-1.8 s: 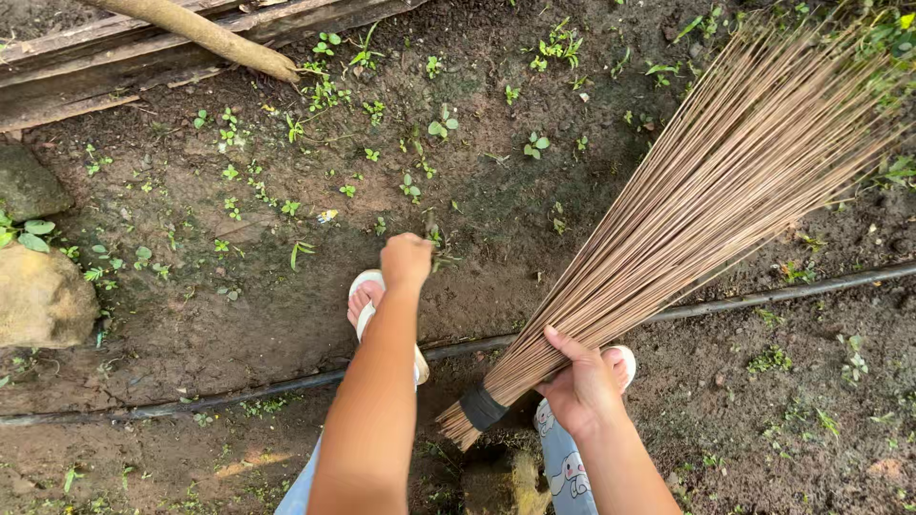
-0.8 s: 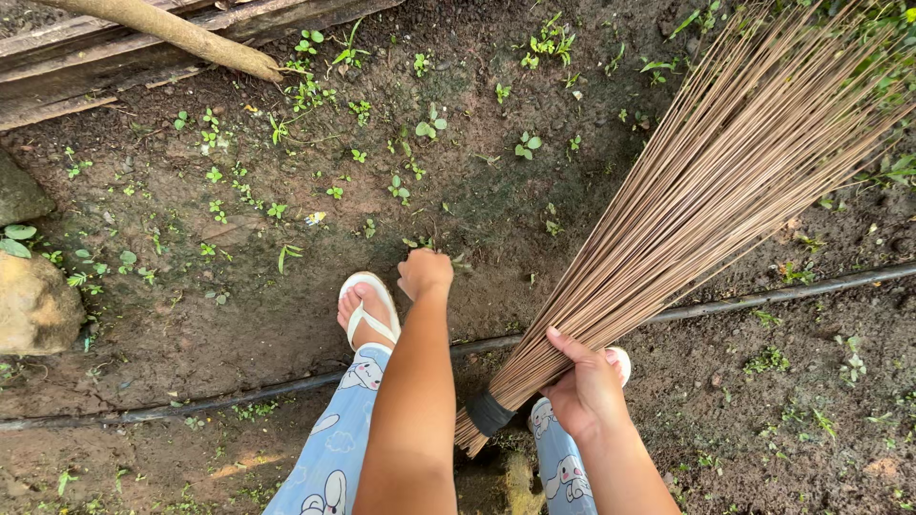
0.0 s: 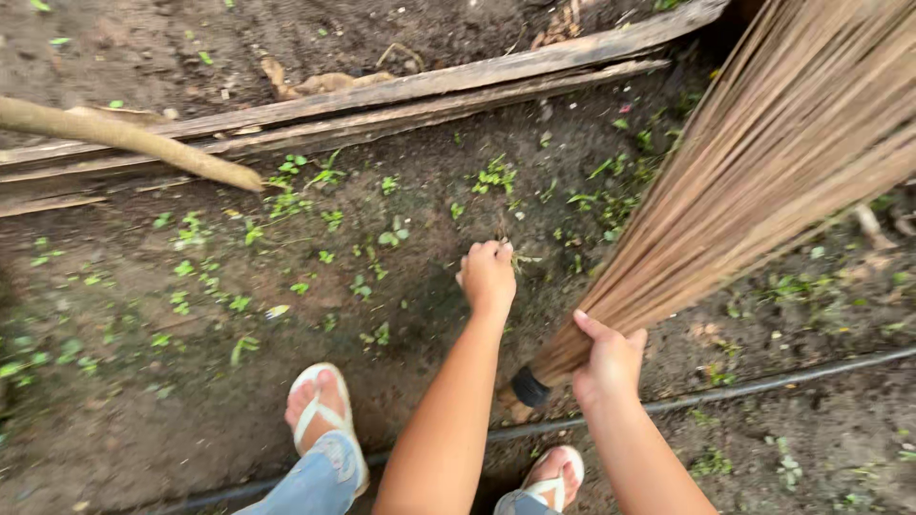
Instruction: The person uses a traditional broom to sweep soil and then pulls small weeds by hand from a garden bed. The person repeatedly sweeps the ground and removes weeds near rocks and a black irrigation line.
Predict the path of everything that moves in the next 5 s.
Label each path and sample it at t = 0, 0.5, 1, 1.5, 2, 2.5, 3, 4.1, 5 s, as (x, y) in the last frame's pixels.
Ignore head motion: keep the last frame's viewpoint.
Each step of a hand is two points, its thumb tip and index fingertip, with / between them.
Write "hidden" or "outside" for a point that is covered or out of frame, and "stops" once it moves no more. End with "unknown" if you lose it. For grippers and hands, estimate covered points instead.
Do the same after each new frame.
stick broom: (716, 193) (712, 131) (649, 145) (625, 147) (629, 146) (631, 134) (636, 135) (600, 139) (574, 120)
leafy green weed clump: (288, 203) (288, 203) (288, 203) (273, 163) (268, 165) (266, 125) (273, 124) (264, 146) (264, 146)
left hand: (506, 248)/(500, 250) (454, 201)/(447, 195) (346, 155)/(327, 144) (324, 142)/(322, 142) (325, 140)/(318, 145) (286, 123)/(272, 126) (287, 121)/(281, 125) (238, 194)/(220, 197) (286, 172)/(283, 174)
right hand: (580, 317)/(615, 306) (565, 249)/(595, 223) (544, 255)/(547, 245) (519, 246)/(522, 244) (520, 252)/(527, 245) (521, 239)/(525, 237) (526, 236)/(534, 229) (500, 241)/(504, 238) (489, 257)/(507, 236)

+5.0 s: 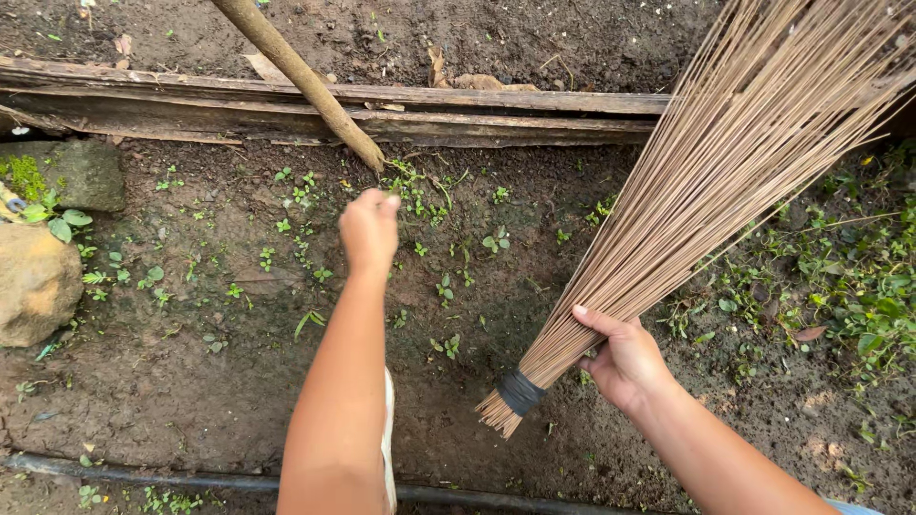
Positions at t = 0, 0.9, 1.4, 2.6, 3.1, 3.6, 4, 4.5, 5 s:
stick broom: (680, 200) (701, 203) (693, 207) (696, 215) (706, 218) (710, 221) (711, 226) (717, 230) (721, 235)
left hand: (391, 200)/(386, 201) (418, 185)/(411, 193) (484, 216)/(467, 222) (465, 231)/(441, 235) (445, 235)/(438, 236) (478, 194)/(473, 185) (463, 181)/(461, 180) (523, 194)/(509, 186) (504, 201)/(505, 196)
right hand: (578, 309)/(591, 293) (598, 303)/(609, 287) (597, 307)/(609, 291) (597, 311)/(608, 295) (606, 313)/(615, 299) (611, 314)/(620, 300) (613, 317)/(621, 303) (619, 318)/(627, 303) (626, 326)/(633, 311)

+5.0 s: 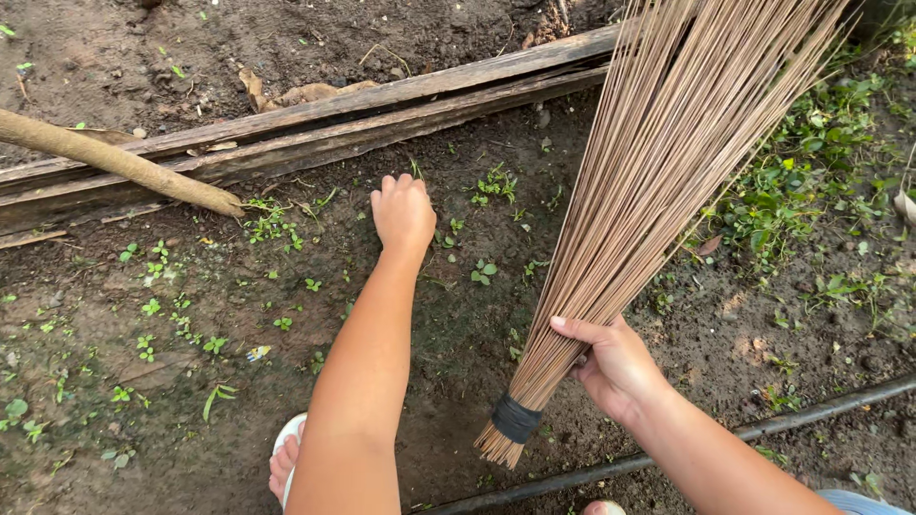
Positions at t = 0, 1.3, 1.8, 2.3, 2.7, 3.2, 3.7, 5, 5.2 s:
stick broom: (637, 193) (649, 196) (673, 214) (693, 217) (685, 219) (682, 220) (678, 219) (673, 227) (672, 226)
bright green weed tuft: (495, 185) (495, 185) (495, 185) (495, 185) (495, 185) (495, 185) (495, 185) (518, 175) (521, 177)
left hand: (420, 202)/(420, 196) (452, 241)/(432, 231) (460, 252)/(455, 248) (438, 272)/(438, 271) (482, 250)/(461, 257) (470, 267)/(466, 267) (521, 237)/(497, 233) (519, 203)/(505, 182) (509, 197)/(503, 191)
right hand: (557, 318)/(568, 295) (563, 314)/(580, 293) (574, 332)/(594, 308) (587, 340)/(605, 319) (581, 341)/(600, 318) stops

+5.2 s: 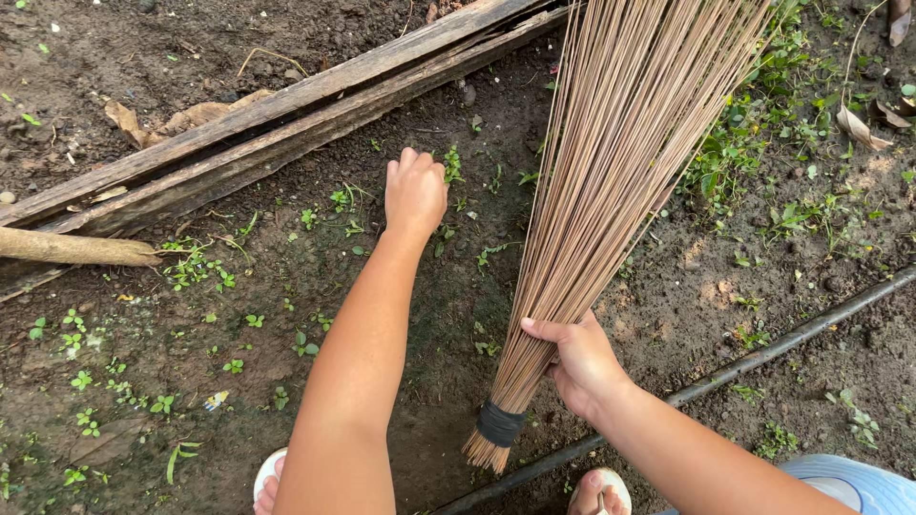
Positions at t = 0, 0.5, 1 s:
bright green weed tuft: (451, 164) (416, 122) (442, 145)
left hand: (445, 186)/(439, 181) (425, 147)/(417, 145) (433, 166)/(425, 163)

